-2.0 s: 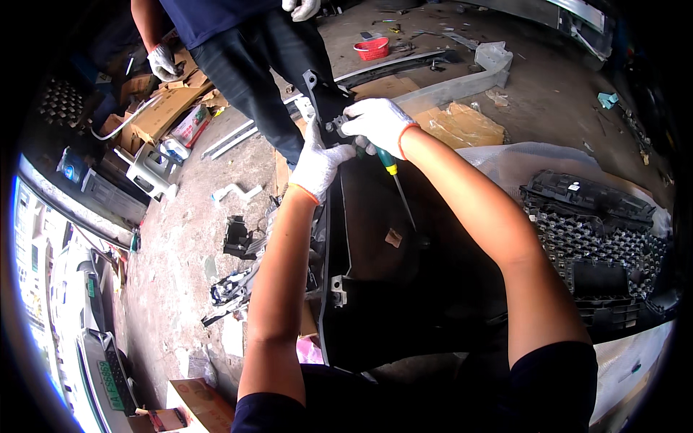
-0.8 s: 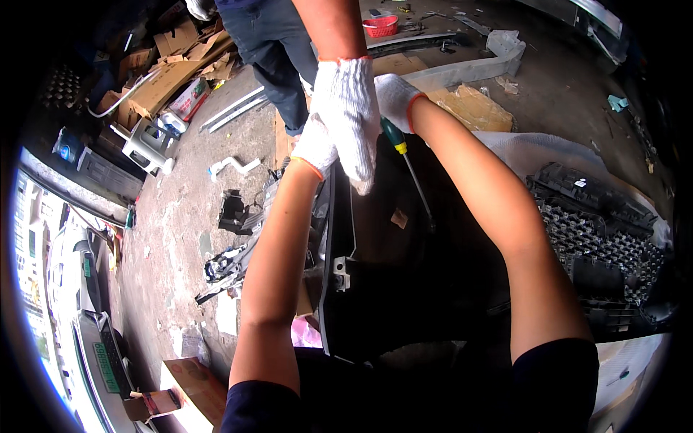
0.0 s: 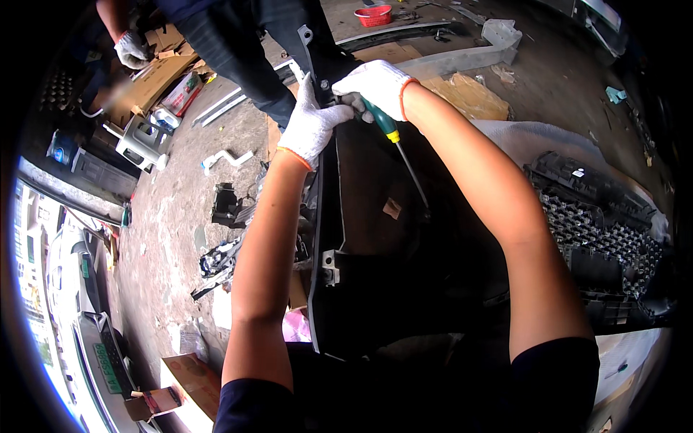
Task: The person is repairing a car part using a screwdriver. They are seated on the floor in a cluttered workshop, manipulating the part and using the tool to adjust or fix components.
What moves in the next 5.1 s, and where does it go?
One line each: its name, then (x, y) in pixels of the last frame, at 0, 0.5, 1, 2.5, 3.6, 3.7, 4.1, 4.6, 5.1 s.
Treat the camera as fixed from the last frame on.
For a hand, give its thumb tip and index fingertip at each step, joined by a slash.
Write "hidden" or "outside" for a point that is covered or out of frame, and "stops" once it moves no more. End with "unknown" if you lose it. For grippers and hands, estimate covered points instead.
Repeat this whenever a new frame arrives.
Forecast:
green and yellow screwdriver: (394, 137) (385, 137) (390, 138) (386, 138) (385, 134) (385, 134) (393, 137) (411, 125) (399, 125)
small metal bracket: (338, 99) (325, 96) (330, 99) (330, 96) (335, 96) (335, 96) (337, 99) (346, 79) (317, 68)
left hand: (352, 109)/(330, 70) (336, 110)/(323, 75) (338, 112)/(323, 71) (343, 110)/(316, 85) (347, 107)/(319, 83) (347, 108)/(319, 84) (346, 111)/(313, 76) (349, 107)/(308, 66) (321, 85)/(306, 58)
right hand: (335, 86)/(342, 97) (325, 85)/(333, 98) (331, 85)/(338, 100) (335, 83)/(335, 94) (335, 78)/(336, 92) (335, 83)/(335, 93) (339, 91)/(331, 91) (352, 68)/(350, 73) (330, 61)/(329, 69)

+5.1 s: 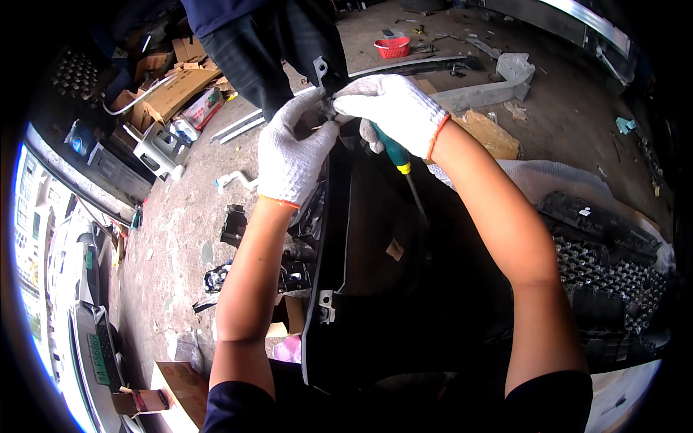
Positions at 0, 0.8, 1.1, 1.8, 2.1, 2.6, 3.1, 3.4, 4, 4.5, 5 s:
black car bumper with grille: (431, 287) (431, 291) (432, 292) (430, 292) (430, 292) (430, 291) (441, 272) (458, 263) (443, 264) (432, 268) (432, 288)
green and yellow screwdriver: (405, 169) (394, 164) (397, 161) (406, 151) (418, 155) (415, 159) (504, 177) (513, 194) (503, 182) (492, 170) (436, 185)
small metal bracket: (329, 108) (311, 120) (313, 117) (314, 113) (337, 104) (414, 120) (459, 135) hidden hidden hidden hidden
small metal bracket: hidden hidden hidden hidden hidden hidden hidden hidden hidden (445, 138) (374, 127)
left hand: (333, 125)/(320, 97) (314, 133)/(302, 113) (317, 133)/(303, 109) (320, 128)/(307, 110) (342, 120)/(327, 100) (356, 128)/(323, 100) (356, 148)/(344, 123) (344, 148)/(334, 120) (338, 160)/(328, 127) (347, 156)/(326, 131) (361, 152)/(332, 125)
right hand: (342, 102)/(341, 110) (334, 124)/(338, 119) (339, 118)/(343, 117) (337, 105)/(332, 103) (349, 105)/(347, 104) (359, 103)/(361, 109) (471, 140)/(474, 147) (501, 171)/(502, 171) (475, 201)/(477, 198) (453, 148)/(453, 148) (384, 135)/(385, 140)

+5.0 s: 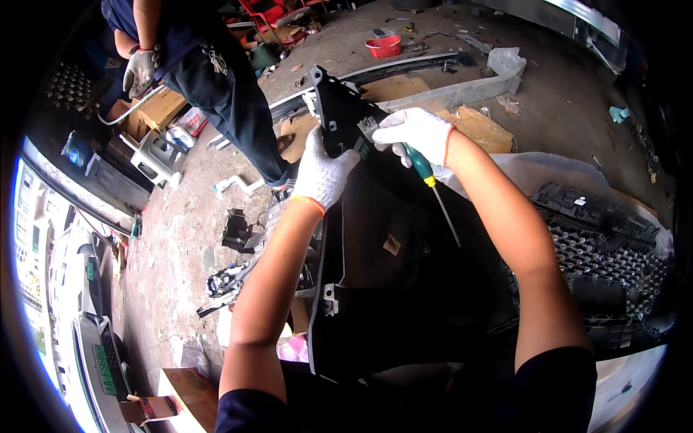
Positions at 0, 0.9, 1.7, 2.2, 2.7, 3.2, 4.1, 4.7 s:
black car bumper with grille: (431, 281) (424, 284) (422, 279) (424, 285) (430, 284) (437, 279) (450, 262) (446, 265)
green and yellow screwdriver: (430, 181) (389, 184) (376, 182) (386, 178) (395, 170) (401, 174) (437, 185) (453, 190)
small metal bracket: (368, 128) (345, 145) hidden hidden hidden (362, 133) (483, 213) (483, 213)
left hand: (356, 152)/(327, 128) (355, 150)/(337, 133) (347, 144)/(322, 144) (351, 145)/(323, 144) (350, 142)/(326, 146) (340, 138)/(316, 139) (324, 136)/(300, 135) (333, 135)/(301, 127)
right hand: (378, 135)/(379, 140) (335, 136)/(343, 146) (330, 135)/(337, 146) (334, 139)/(333, 130) (340, 130)/(335, 127) (353, 126)/(349, 132) (478, 157)/(480, 154) (475, 168)/(476, 165)

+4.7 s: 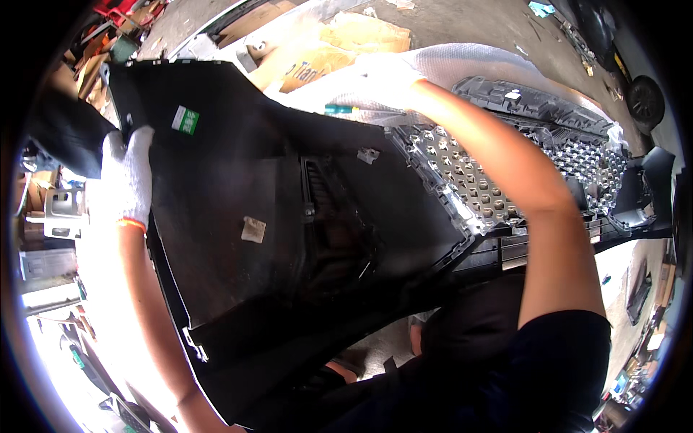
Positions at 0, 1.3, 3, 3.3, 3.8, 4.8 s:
black car bumper with grille: (346, 222) (336, 225) (345, 208) (407, 189) (319, 243) (325, 252)
small metal bracket: (368, 155) (349, 170) hidden hidden hidden hidden
left hand: (145, 127)/(120, 134) (150, 125)/(131, 127) (179, 117)/(167, 118) (165, 120)/(155, 113) (169, 136)/(149, 124) (167, 135)/(146, 105)
right hand: (356, 79)/(359, 75) (381, 161)/(379, 155) (183, 117)/(180, 117) (161, 130)/(158, 131) (143, 131)/(154, 130) (145, 136)/(158, 131)

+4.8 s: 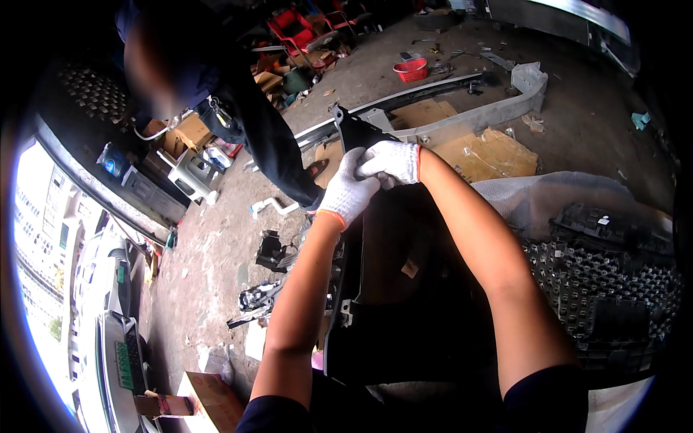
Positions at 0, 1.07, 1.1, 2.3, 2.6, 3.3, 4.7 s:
black car bumper with grille: (444, 303) (446, 301) (446, 300) (455, 287) (446, 284) (430, 293) (436, 300)
left hand: (375, 181)/(361, 152) (370, 170)/(362, 155) (362, 164)/(361, 154) (382, 160)/(394, 164) (381, 160)/(397, 163) (373, 108)/(388, 147) (377, 112)/(397, 136)
right hand: (358, 172)/(368, 175) (362, 168)/(365, 174) (360, 169)/(364, 174) (382, 150)/(384, 150) (381, 153)/(387, 150) (378, 154)/(390, 147) (376, 162)/(387, 156)

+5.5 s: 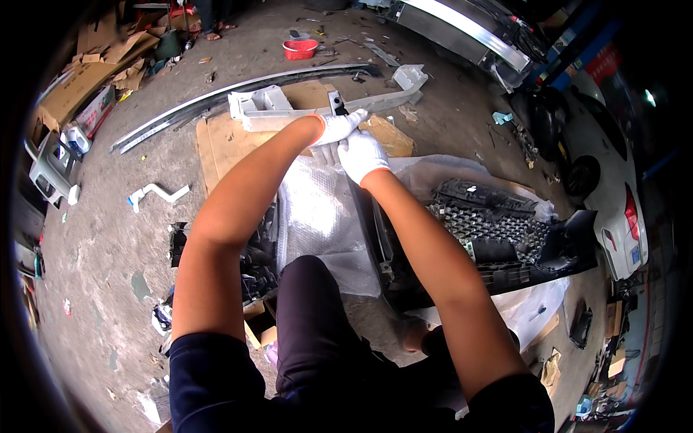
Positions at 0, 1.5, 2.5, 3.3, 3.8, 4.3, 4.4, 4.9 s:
black car bumper with grille: (409, 254) (410, 253) (412, 248) (402, 249) (389, 257) (389, 256) (390, 253) (420, 253)
small metal bracket: hidden (333, 153) (340, 155) (330, 144) (317, 136) (301, 141) (303, 140) (346, 138)
left hand: (368, 114)/(349, 143) (336, 151)/(333, 147) (342, 152)/(339, 148) (331, 140)/(328, 139) (321, 131)/(321, 127) (304, 134)/(304, 131) (304, 134)/(306, 132) (357, 133)/(341, 128)
right hand: (343, 144)/(351, 138) (348, 139)/(360, 129) (397, 104)/(375, 104) (507, 238)/(505, 234) (472, 285)/(475, 290) (517, 268)/(515, 266) (531, 268)/(527, 264) (510, 274)/(508, 273)

